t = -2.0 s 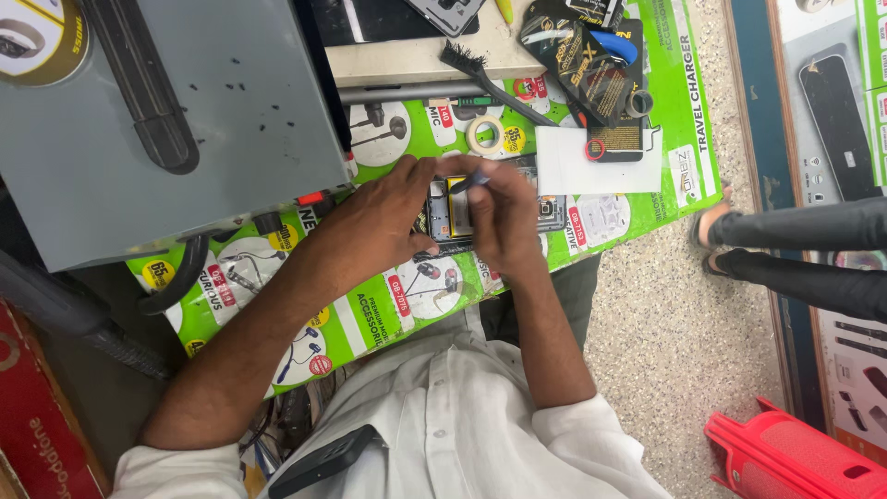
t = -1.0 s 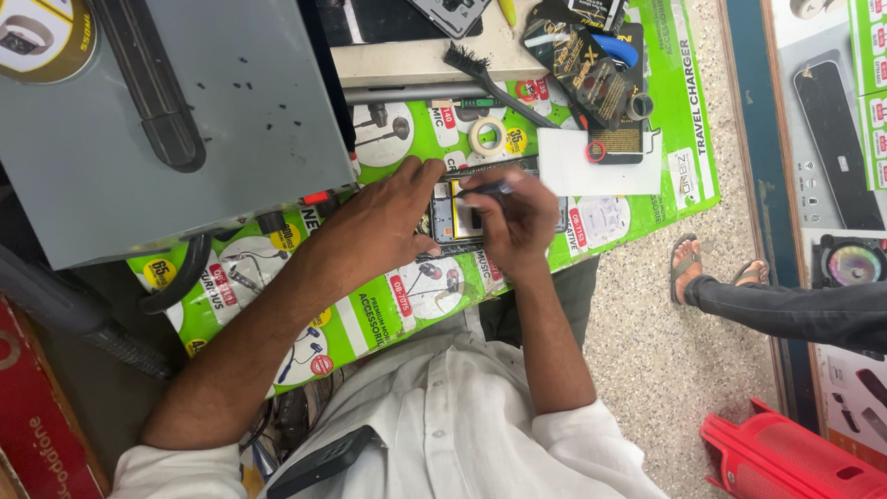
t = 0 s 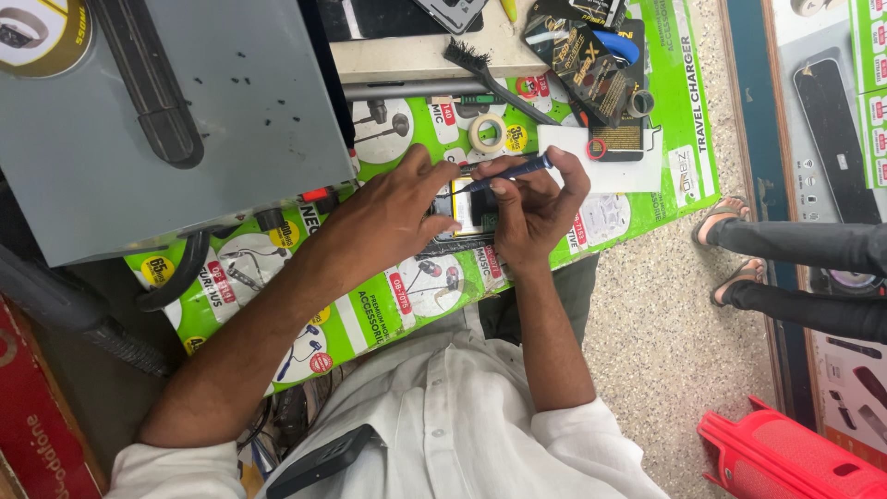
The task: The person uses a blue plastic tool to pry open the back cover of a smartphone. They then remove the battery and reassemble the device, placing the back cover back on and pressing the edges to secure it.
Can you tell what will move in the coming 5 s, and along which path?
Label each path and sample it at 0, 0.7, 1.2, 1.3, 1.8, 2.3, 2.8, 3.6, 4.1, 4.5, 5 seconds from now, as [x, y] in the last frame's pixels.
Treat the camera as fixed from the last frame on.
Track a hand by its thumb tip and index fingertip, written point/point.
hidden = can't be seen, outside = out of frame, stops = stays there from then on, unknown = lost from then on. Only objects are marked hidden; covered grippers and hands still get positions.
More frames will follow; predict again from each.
blue precision screwdriver: [502, 175] [487, 181] [472, 215] [473, 222] [489, 205] [490, 212] [476, 222] [479, 214] [510, 204] [494, 200] [501, 198]
left hand: [454, 230]/[452, 172] [302, 111]/[297, 81] [264, 114]/[254, 76] [273, 113]/[249, 65] [434, 200]/[452, 193] [433, 253]/[436, 177] [432, 247]/[431, 179] [429, 246]/[433, 176] [428, 243]/[432, 172] [429, 247]/[436, 171] [435, 248]/[445, 202]
right hand: [499, 178]/[552, 149] [474, 189]/[511, 161] [443, 223]/[484, 210] [439, 229]/[485, 227] [485, 209]/[510, 199] [467, 216]/[519, 209] [453, 235]/[489, 221] [466, 222]/[501, 208] [502, 205]/[556, 190] [484, 205]/[529, 183] [493, 201]/[541, 177]

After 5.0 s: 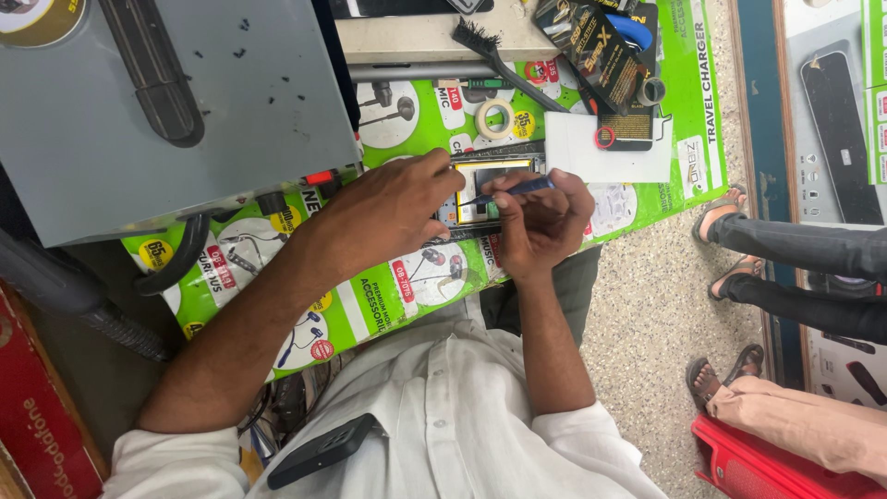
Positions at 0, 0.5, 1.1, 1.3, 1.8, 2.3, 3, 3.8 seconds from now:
blue precision screwdriver: [511, 191] [516, 193] [496, 192] [494, 191] [475, 204] [474, 207] [482, 201] [482, 206]
left hand: [441, 240]/[453, 193] [451, 236]/[449, 210] [380, 102]/[362, 102] [300, 83]/[284, 69] [336, 90]/[340, 57] [436, 247]/[427, 155] [437, 240]/[434, 152] [436, 237]/[433, 151]
right hand: [503, 194]/[554, 172] [505, 197]/[564, 174] [488, 196]/[533, 174] [488, 196]/[530, 175] [465, 209]/[486, 193] [449, 208]/[487, 198] [475, 203]/[511, 187] [467, 205]/[506, 192]

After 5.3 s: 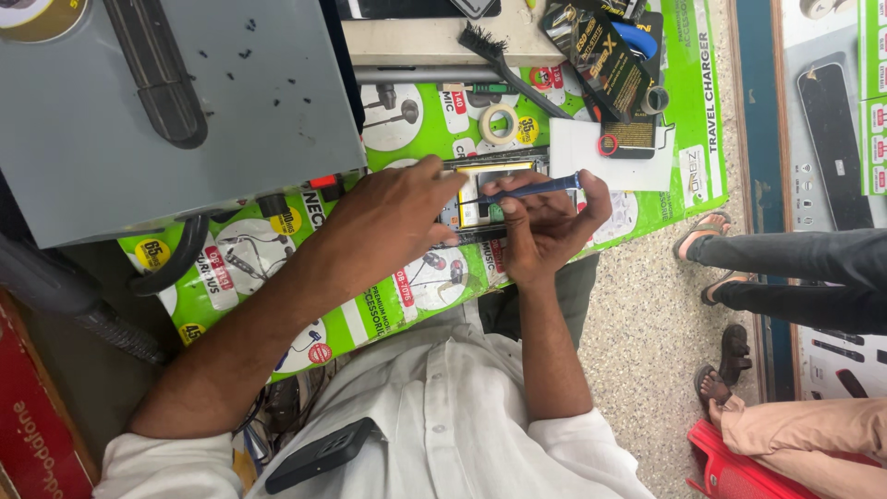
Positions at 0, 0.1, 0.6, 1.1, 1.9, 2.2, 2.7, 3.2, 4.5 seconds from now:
blue precision screwdriver: [524, 191] [525, 190] [493, 195] [470, 214] [481, 206] [477, 208] [484, 210] stops
left hand: [448, 240]/[447, 189] [456, 222]/[439, 216] [319, 85]/[311, 58] [290, 86]/[286, 23] [437, 241]/[444, 163] [437, 233]/[447, 154] [443, 239]/[453, 153] [441, 228]/[458, 156] [441, 227]/[459, 163]
right hand: [507, 198]/[584, 170] [505, 199]/[583, 170] [484, 206]/[530, 182] [447, 223]/[490, 212] [467, 207]/[502, 190] [468, 209]/[491, 193] [466, 211]/[512, 200] [455, 223]/[505, 214] [463, 228]/[507, 212]

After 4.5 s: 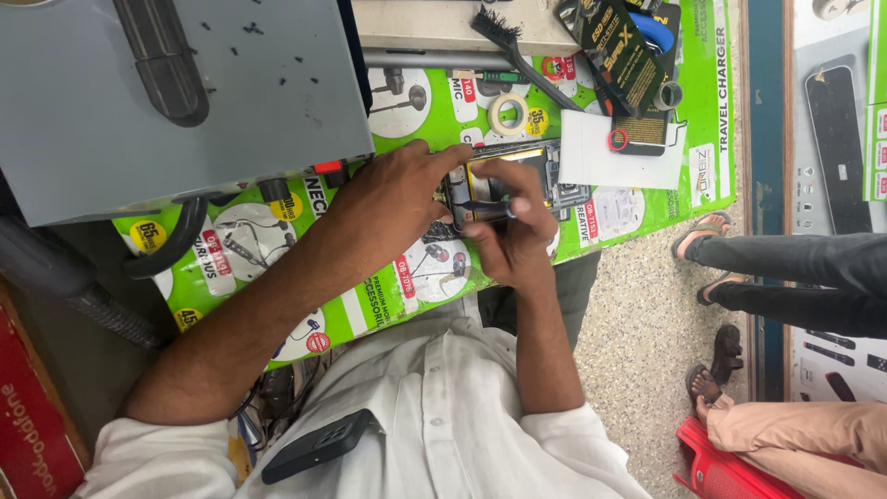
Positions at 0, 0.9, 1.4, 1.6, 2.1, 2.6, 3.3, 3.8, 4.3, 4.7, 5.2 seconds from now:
blue precision screwdriver: [488, 207] [526, 176] [510, 181] [491, 191] [471, 203] [471, 201] [474, 187] [484, 182] [488, 188] [490, 177] [494, 190]
left hand: [444, 218]/[465, 153] [455, 195]/[472, 154] [270, 77]/outside [264, 84]/outside [262, 108]/outside [263, 115]/[288, 1] [271, 123]/[305, 9] [302, 104]/[310, 18] [322, 112]/[303, 24] [339, 117]/[325, 36] [348, 116]/[336, 61]
right hand: [467, 220]/[514, 204] [508, 183]/[570, 161] [496, 187]/[548, 165] [488, 198]/[521, 179] [452, 202]/[486, 196] [464, 205]/[487, 190] [472, 197]/[487, 173] [490, 187]/[516, 161] [472, 190]/[517, 170] [495, 193]/[521, 162] [490, 198]/[525, 179]

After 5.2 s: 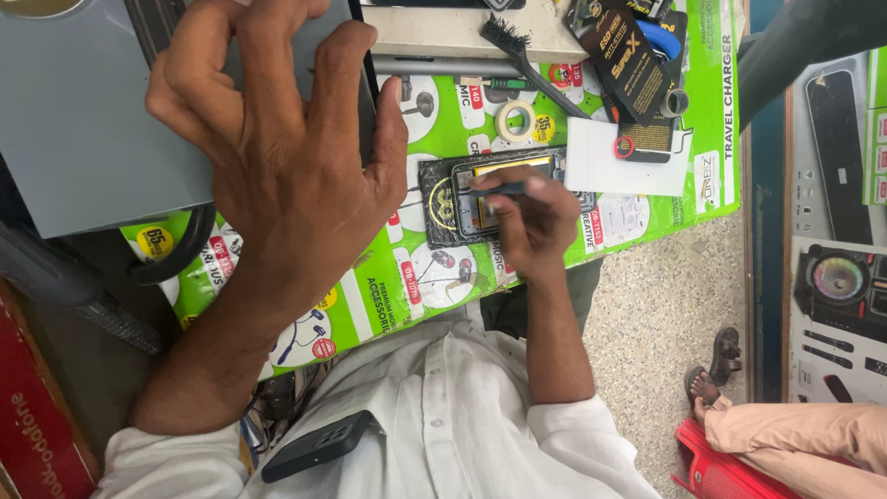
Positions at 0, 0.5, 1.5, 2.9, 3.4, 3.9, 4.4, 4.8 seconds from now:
blue precision screwdriver: [500, 190] [550, 170] [557, 152] [540, 94] [541, 107] [561, 105] [529, 133] [512, 135]
left hand: [357, 112]/[347, 56] [446, 168]/[452, 123] [479, 159]/[460, 142] [431, 137]/[408, 100] [455, 164]/[437, 141] [390, 114]/[399, 97] [267, 80]/outside [300, 64]/[291, 4]
right hand: [496, 198]/[532, 179] [545, 171]/[615, 151] [554, 152]/[623, 137] [546, 95]/[608, 82] [554, 105]/[606, 79] [576, 105]/[636, 80] [511, 139]/[568, 117] [498, 140]/[549, 119]

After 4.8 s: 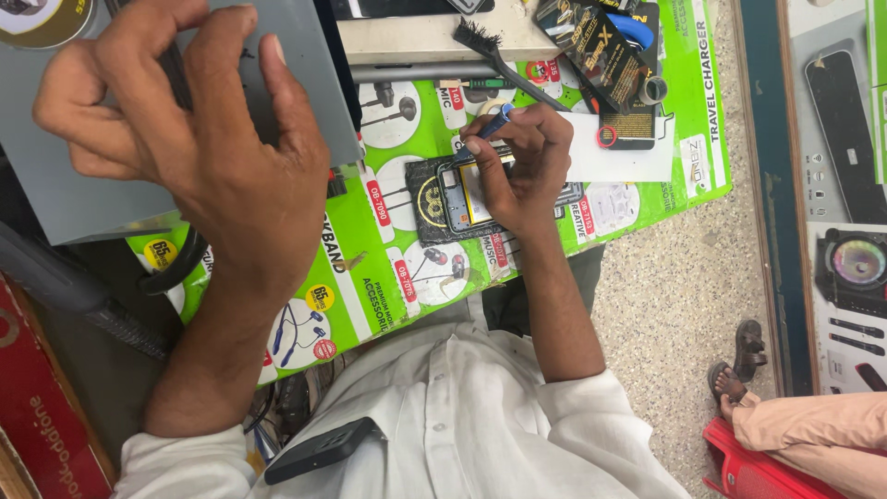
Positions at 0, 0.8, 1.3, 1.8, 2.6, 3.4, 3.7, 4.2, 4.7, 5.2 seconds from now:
blue precision screwdriver: [484, 133] [479, 156] [463, 150] [477, 141] [475, 142] [506, 144] [532, 127] [502, 138] [496, 139] [518, 141]
left hand: [263, 82]/[245, 27] [271, 82]/[252, 36] [270, 83]/[253, 29] [275, 81]/[260, 34] [278, 78]/[267, 40] [277, 74]/[271, 43] [294, 82]/[292, 55] [299, 82]/[295, 57] [302, 85]/[295, 55] [376, 105]/[370, 91]
right hand: [472, 140]/[516, 114] [459, 161]/[497, 144] [462, 171]/[480, 153] [480, 160]/[497, 132] [481, 160]/[499, 129] [493, 154]/[546, 124] [515, 136]/[585, 102] [487, 154]/[540, 113] [484, 153]/[531, 114] [501, 148]/[572, 113]

